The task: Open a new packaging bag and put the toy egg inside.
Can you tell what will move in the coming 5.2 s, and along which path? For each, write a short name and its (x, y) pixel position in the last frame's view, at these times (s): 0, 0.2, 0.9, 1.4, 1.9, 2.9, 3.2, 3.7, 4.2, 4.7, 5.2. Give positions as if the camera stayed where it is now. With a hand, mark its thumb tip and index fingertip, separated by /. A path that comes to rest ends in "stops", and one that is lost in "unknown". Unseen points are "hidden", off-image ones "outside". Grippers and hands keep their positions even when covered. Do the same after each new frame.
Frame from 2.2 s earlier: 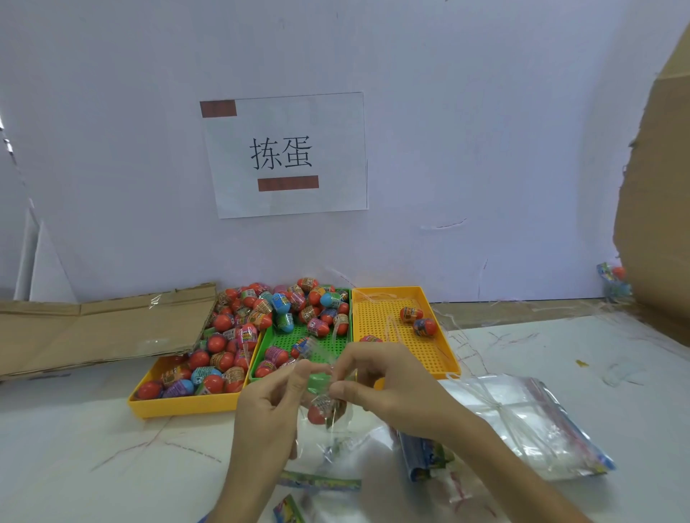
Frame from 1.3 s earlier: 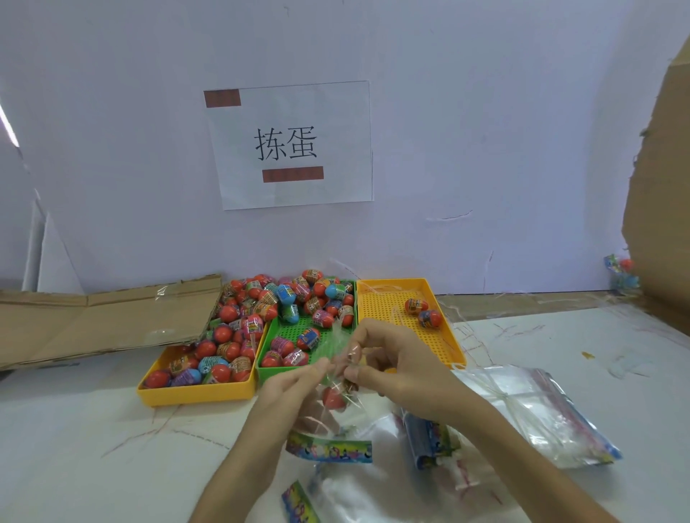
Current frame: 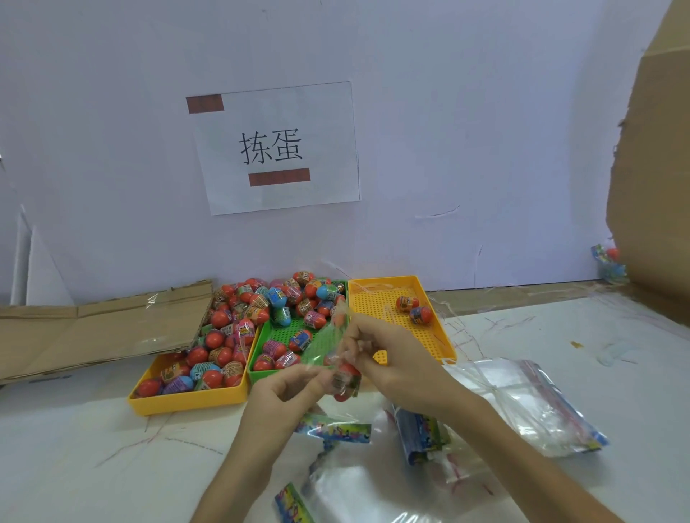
clear packaging bag with colorful header: (334, 380) (331, 386) (317, 362) (317, 380) (300, 366) (292, 362) (296, 357) (298, 368) (297, 370) (306, 379) (297, 376)
red toy egg with brown wrapper: (345, 382) (344, 401) (328, 369) (329, 395) (315, 375) (303, 374) (308, 374) (311, 376) (315, 381) (326, 397) (312, 396)
red toy egg with pink wrapper: (364, 335) (364, 335) (364, 335) (364, 335) (364, 335) (364, 335) (361, 335) (375, 300) (348, 335) (325, 359) (283, 368)
left hand: (329, 374)/(336, 371) (326, 380)/(331, 371) (307, 355)/(333, 354) (317, 365)/(343, 374) (311, 369)/(320, 354) (298, 369)/(299, 354) (299, 361)/(306, 347) (303, 365)/(313, 348) (310, 369)/(314, 345) (331, 382)/(329, 361) (318, 370)/(319, 358)
right hand: (353, 352)/(351, 357) (349, 362)/(345, 369) (331, 374)/(351, 346) (339, 396)/(344, 370) (356, 337)/(358, 335) (367, 341)/(358, 330) (361, 344)/(356, 334) (381, 297)/(379, 288) (357, 326)/(366, 324) (340, 348)/(351, 355) (345, 340)/(326, 361)

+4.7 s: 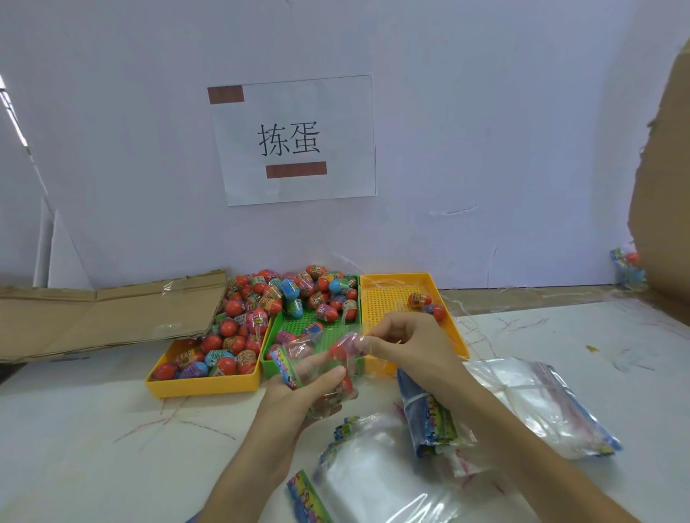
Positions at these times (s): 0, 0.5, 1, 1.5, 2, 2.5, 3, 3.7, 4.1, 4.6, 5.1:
clear packaging bag with colorful header: (320, 370) (311, 366) (306, 350) (345, 355) (333, 353) (327, 350) (324, 360) (303, 355) (299, 361) (293, 365) (294, 365)
red toy egg with brown wrapper: (339, 388) (326, 386) (321, 374) (366, 370) (354, 363) (348, 379) (347, 378) (331, 355) (326, 357) stops
red toy egg with pink wrapper: (346, 348) (306, 356) (292, 353) (337, 363) (331, 372) (321, 378) (316, 386) (314, 377) (311, 380) stops
left hand: (345, 374)/(342, 354) (333, 362)/(333, 350) (322, 358)/(324, 344) (327, 348)/(341, 350) (331, 359)/(343, 356) (317, 347)/(328, 340) (312, 344)/(324, 346) (291, 338)/(307, 336) (280, 330)/(306, 324) (280, 337)/(300, 337) (285, 335)/(307, 336)
right hand: (354, 341)/(366, 348) (360, 332)/(340, 353) (349, 332)/(367, 294) (372, 318)/(373, 307) (340, 371)/(340, 332) (334, 363)/(341, 334) (344, 343)/(351, 344) (353, 338)/(358, 348) (350, 339)/(358, 349) (349, 346)/(353, 351) (336, 362)/(349, 327)

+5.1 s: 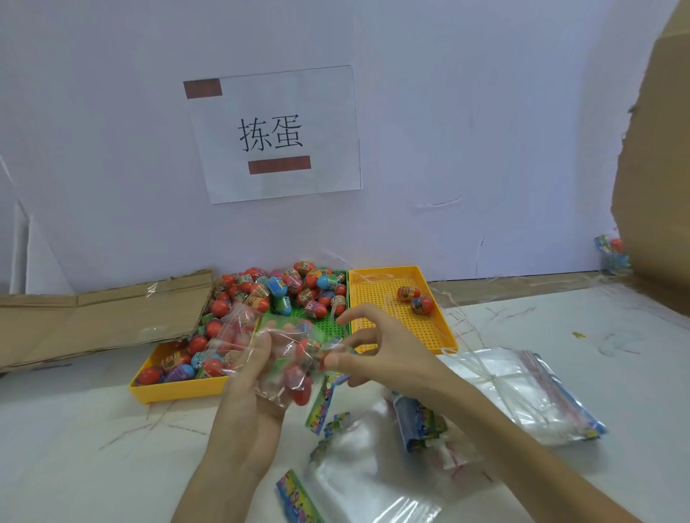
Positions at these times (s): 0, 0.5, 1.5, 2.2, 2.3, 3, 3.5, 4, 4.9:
clear packaging bag with colorful header: (280, 364) (299, 392) (323, 402) (324, 397) (323, 398) (330, 399) (333, 403) (330, 404) (354, 365)
red toy egg with brown wrapper: (308, 356) (322, 382) (343, 403) (338, 398) (337, 399) (342, 404) (346, 406) (343, 409) (375, 382)
red toy egg with pink wrapper: (298, 384) (300, 405) (317, 419) (317, 416) (316, 416) (320, 421) (324, 421) (322, 424) hidden
red toy egg with gold-brown wrapper: (409, 293) (405, 296) (361, 288) (332, 338) (331, 344) (339, 377) (343, 378) (342, 389) (365, 355)
red toy egg with blue wrapper: (423, 305) (423, 305) (389, 313) (374, 344) (374, 347) (364, 320) (346, 332) (323, 363) (338, 355)
left hand: (270, 334)/(292, 334) (297, 346)/(306, 346) (334, 360)/(333, 351) (340, 362)/(334, 338) (340, 363)/(338, 341) (343, 366)/(341, 345) (348, 369)/(346, 345) (349, 369)/(345, 347) (355, 374)/(354, 346)
right hand: (323, 359)/(336, 323) (396, 313)/(392, 294) (370, 293)/(374, 277) (347, 339)/(329, 319) (348, 340)/(325, 325) (355, 316)/(348, 302) (343, 324)/(349, 315) (330, 343)/(334, 351) (366, 301)/(375, 313)

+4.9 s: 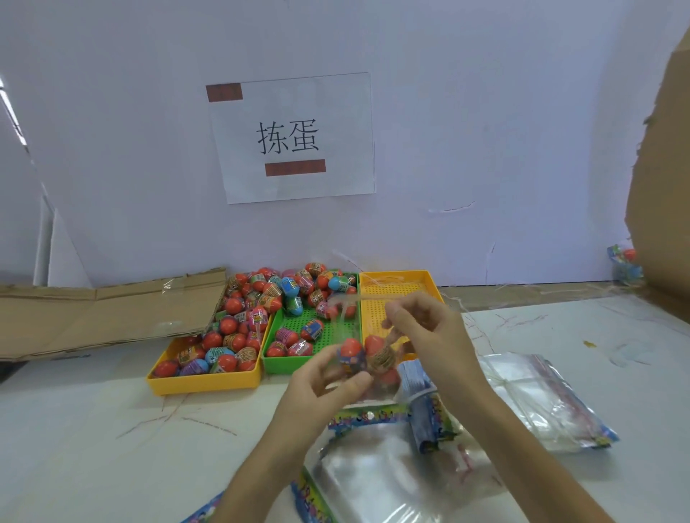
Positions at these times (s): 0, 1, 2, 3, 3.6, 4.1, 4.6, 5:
clear packaging bag with colorful header: (367, 364) (351, 383) (371, 341) (377, 326) (367, 323) (346, 392) (355, 382) (356, 386)
red toy egg with brown wrapper: (387, 382) (362, 403) (374, 367) (377, 351) (365, 348) (362, 418) (373, 406) (377, 409)
red toy egg with pink wrapper: hidden (334, 395) (349, 347) (360, 327) (348, 321) (330, 405) (343, 404) (348, 414)
red toy egg with gold-brown wrapper: (378, 355) (368, 372) (390, 332) (395, 320) (386, 321) (363, 379) (366, 374) (369, 380)
red toy egg with blue wrapper: (350, 355) (340, 363) (367, 314) (379, 298) (371, 298) (335, 367) (337, 376) (342, 389)
left hand: (367, 373)/(366, 346) (340, 355)/(347, 332) (321, 339)/(333, 365) (382, 381)/(386, 402) (355, 380)/(356, 396) (352, 359)/(355, 345) (329, 351)/(341, 349) (318, 345)/(333, 348)
right hand: (380, 303)/(388, 315) (357, 338)/(362, 344) (395, 304)/(400, 316) (407, 289)/(407, 301) (404, 292)/(407, 307) (359, 346)/(358, 354) (369, 320)/(384, 340) (365, 327)/(370, 331)

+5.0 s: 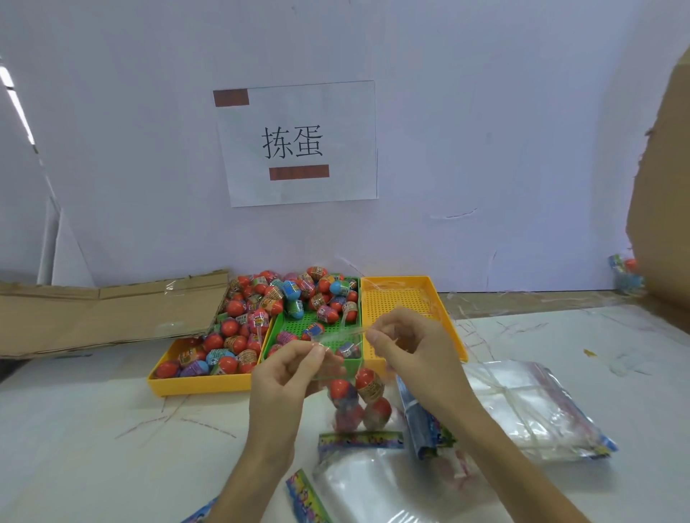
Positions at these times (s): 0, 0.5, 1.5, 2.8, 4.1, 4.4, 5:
clear packaging bag with colorful header: (356, 390) (359, 407) (366, 415) (362, 420) (332, 395) (335, 396) (337, 397)
red toy egg with brown wrapper: (376, 414) (377, 427) (380, 431) (379, 436) (346, 410) stops
red toy egg with pink wrapper: (347, 418) (349, 426) (353, 430) (349, 437) (318, 414) (322, 416) (324, 418)
red toy egg with gold-brown wrapper: (369, 385) hidden hidden (371, 406) (343, 376) (347, 376) (349, 377)
red toy egg with blue wrapper: (342, 394) (345, 399) (353, 406) (351, 410) (323, 387) (326, 388) (330, 388)
left hand: (319, 349)/(334, 353) (333, 356)/(346, 349) (346, 368)/(355, 364) (344, 368)/(357, 358) (291, 344)/(305, 346) (296, 343)/(310, 348) (302, 344)/(316, 347)
right hand: (366, 332)/(371, 335) (343, 356)/(339, 349) (352, 351)/(352, 357) (352, 345)/(352, 356) (469, 298)/(454, 310) (488, 322)/(486, 335) (519, 258)/(450, 269)

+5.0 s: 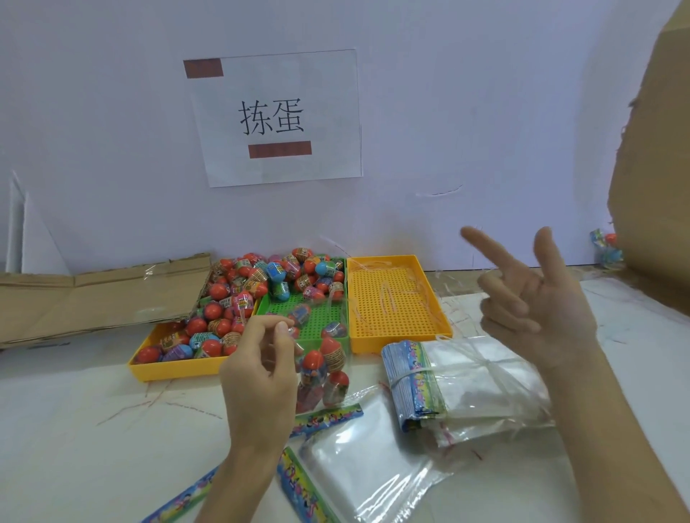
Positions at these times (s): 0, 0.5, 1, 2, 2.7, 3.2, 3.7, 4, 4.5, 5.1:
clear packaging bag with colorful header: (321, 374) (322, 371) (340, 349) (340, 348) (335, 358) (329, 354) (341, 364) (350, 366) (346, 376) (351, 387)
red toy egg with brown wrapper: (335, 388) (337, 388) (355, 371) (361, 363) (356, 363) (351, 356) (363, 369) (373, 366) (366, 373) (373, 380)
red toy egg with pink wrapper: (308, 395) (311, 395) (328, 371) (330, 371) (325, 370) (317, 366) (330, 376) (340, 377) (335, 385) (336, 396)
red toy egg with gold-brown wrapper: (333, 354) (336, 354) (343, 333) (343, 332) (338, 326) (335, 323) (347, 333) (355, 339) hidden hidden
red toy egg with blue wrapper: (314, 366) (315, 367) (319, 338) (318, 337) (312, 335) (305, 330) (322, 338) (333, 340) (326, 346) (320, 354)
left hand: (285, 322)/(299, 326) (289, 322)/(305, 320) (326, 324)/(324, 314) (304, 326)/(308, 331) (290, 320)/(298, 332) (287, 319)/(299, 318) (303, 320)/(307, 329) (331, 330)/(316, 318) (323, 360)/(311, 350) (307, 348)/(299, 365)
right hand: (503, 231)/(434, 244) (355, 332)/(346, 303) (351, 319)/(355, 327) (361, 310)/(358, 308) (366, 306)/(364, 308) (372, 319)/(376, 319) (340, 329)/(334, 315) (348, 329)/(349, 320) (337, 338)/(334, 326) (356, 340)/(345, 344)

